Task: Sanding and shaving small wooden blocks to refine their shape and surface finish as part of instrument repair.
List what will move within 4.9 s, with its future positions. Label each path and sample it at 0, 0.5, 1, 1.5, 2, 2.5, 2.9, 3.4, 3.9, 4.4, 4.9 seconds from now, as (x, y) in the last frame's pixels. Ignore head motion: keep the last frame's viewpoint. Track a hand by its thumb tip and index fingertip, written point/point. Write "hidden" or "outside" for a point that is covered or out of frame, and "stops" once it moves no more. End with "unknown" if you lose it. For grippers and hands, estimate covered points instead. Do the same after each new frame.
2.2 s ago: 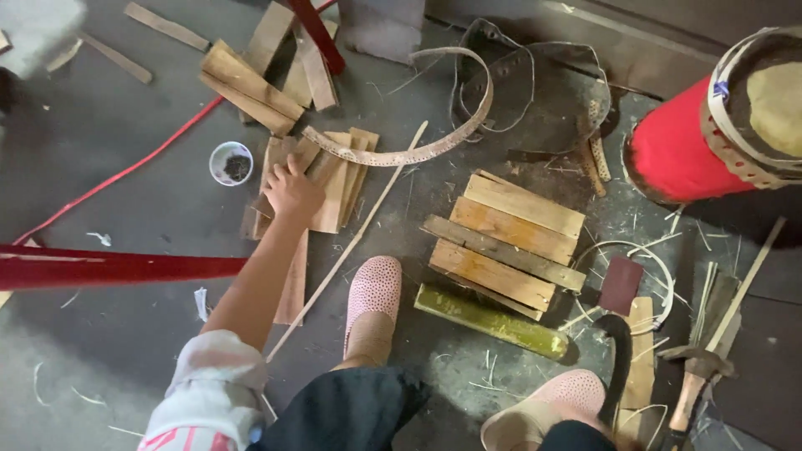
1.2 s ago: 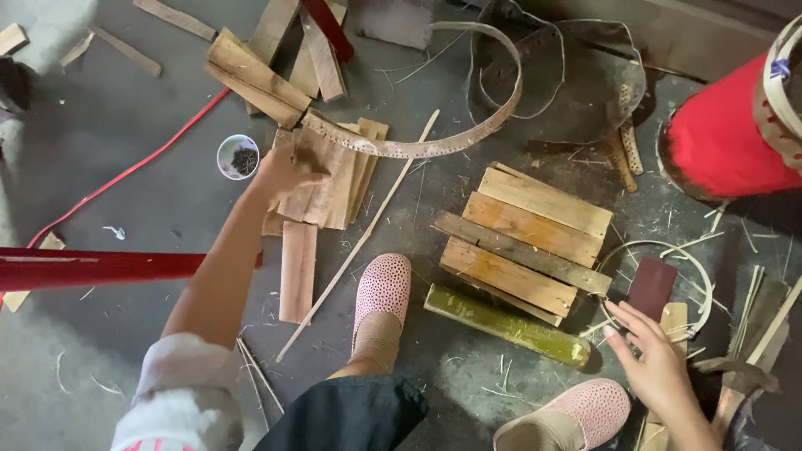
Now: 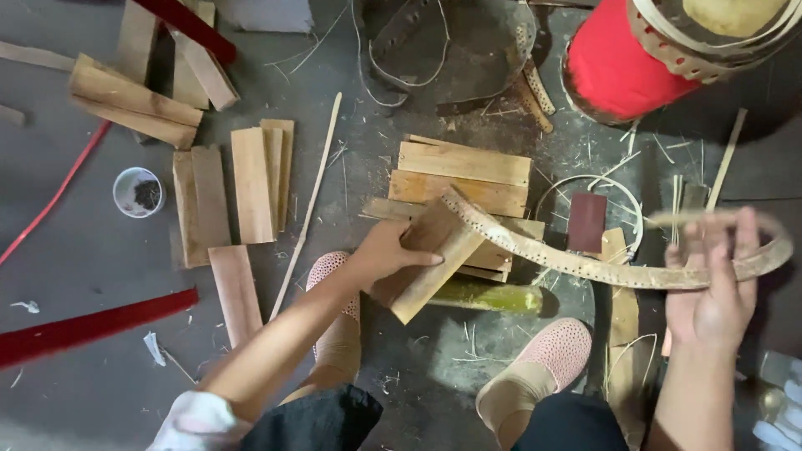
wooden slats with attached curved perforated strip: (432, 248) (448, 237) (446, 226) (448, 231) (456, 230) (453, 229) (458, 228) (449, 216) (447, 215) (430, 217) (423, 203)
small slatted wooden stool: (456, 207) (456, 207) (456, 207) (456, 207) (456, 207) (456, 207) (456, 207) (456, 207) (456, 207) (456, 207) (427, 198)
left hand: (442, 263)/(427, 248) (457, 238)/(428, 230) (454, 232)/(426, 203) (411, 204)/(383, 184) (475, 283)/(489, 237) (475, 289)/(492, 245) (476, 288)/(491, 247) (480, 266)/(472, 220) (480, 265)/(470, 219) (481, 284)/(471, 229) (459, 274)/(459, 217)
right hand: (721, 246)/(748, 216) (583, 251)/(601, 244) (489, 290)/(517, 262) (503, 285)/(526, 243) (669, 252)/(664, 250) (630, 224)/(663, 218) (712, 275)/(801, 281) (576, 120)/(643, 52) (556, 101)/(594, 39) (564, 186)/(565, 197) (478, 246)/(477, 246)

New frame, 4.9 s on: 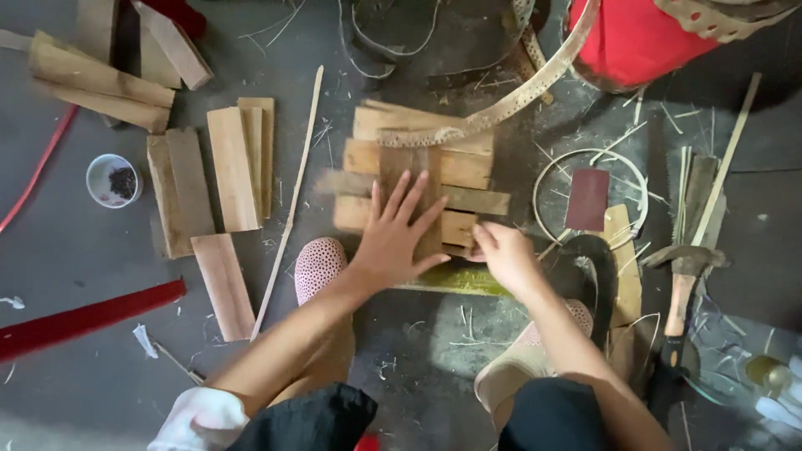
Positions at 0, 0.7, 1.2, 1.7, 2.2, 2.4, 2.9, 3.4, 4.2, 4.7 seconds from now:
wooden slats with attached curved perforated strip: (411, 185) (404, 198) (404, 198) (418, 203) (423, 200) (422, 199) (420, 204) (418, 201) (433, 205) (457, 213)
red drum: (654, 35) (654, 35) (654, 35) (654, 35) (654, 35) (654, 35) (664, 43) (705, 40) (693, 65) (693, 65)
left hand: (452, 260)/(450, 200) (330, 193)/(305, 171) (423, 256)/(414, 206) (449, 268)/(458, 214) (449, 284)/(458, 216) (448, 282)/(460, 219) (444, 279)/(457, 221) (445, 278)/(457, 220) (451, 282)/(458, 215) (323, 203)/(304, 183)
right hand: (472, 230)/(471, 229) (483, 220)/(503, 199) (509, 211)/(530, 179) (495, 200)/(501, 183) (580, 131)/(613, 91) (593, 124)/(601, 71) (628, 112)/(616, 58) (648, 121)/(667, 95) (543, 197)/(551, 153) (478, 305)/(476, 271)

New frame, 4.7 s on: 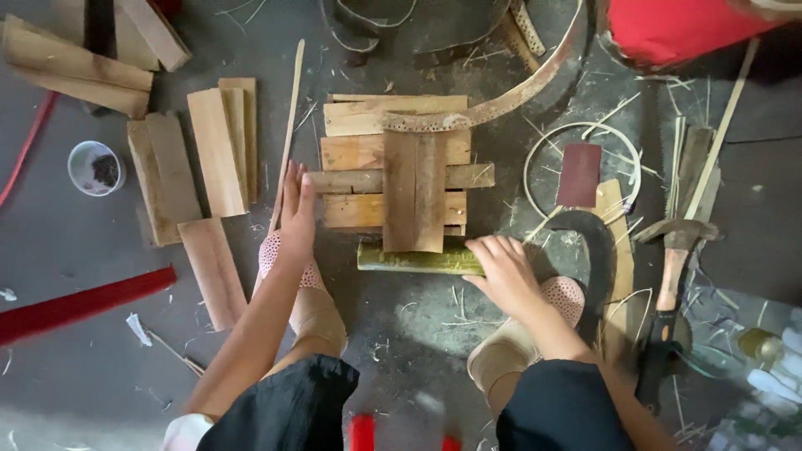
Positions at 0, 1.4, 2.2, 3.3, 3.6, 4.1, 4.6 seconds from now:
wooden slats with attached curved perforated strip: (415, 179) (415, 179) (415, 179) (445, 187) stops
small slatted wooden stool: (396, 164) (426, 176) stops
green bamboo piece: (436, 258) (707, 211) (728, 217) (729, 232) stops
left hand: (306, 182)/(288, 162) (395, 203)/(363, 145) (284, 216)/(277, 198) (454, 236)/(449, 182) (456, 218)/(440, 163) (456, 214)/(432, 143) (454, 212)/(433, 145)
right hand: (469, 283)/(466, 249) (678, 267)/(719, 268) (703, 256)/(734, 252) (454, 153)/(464, 143) (438, 141)/(445, 132) (437, 139)/(437, 130) (438, 149)/(436, 135)

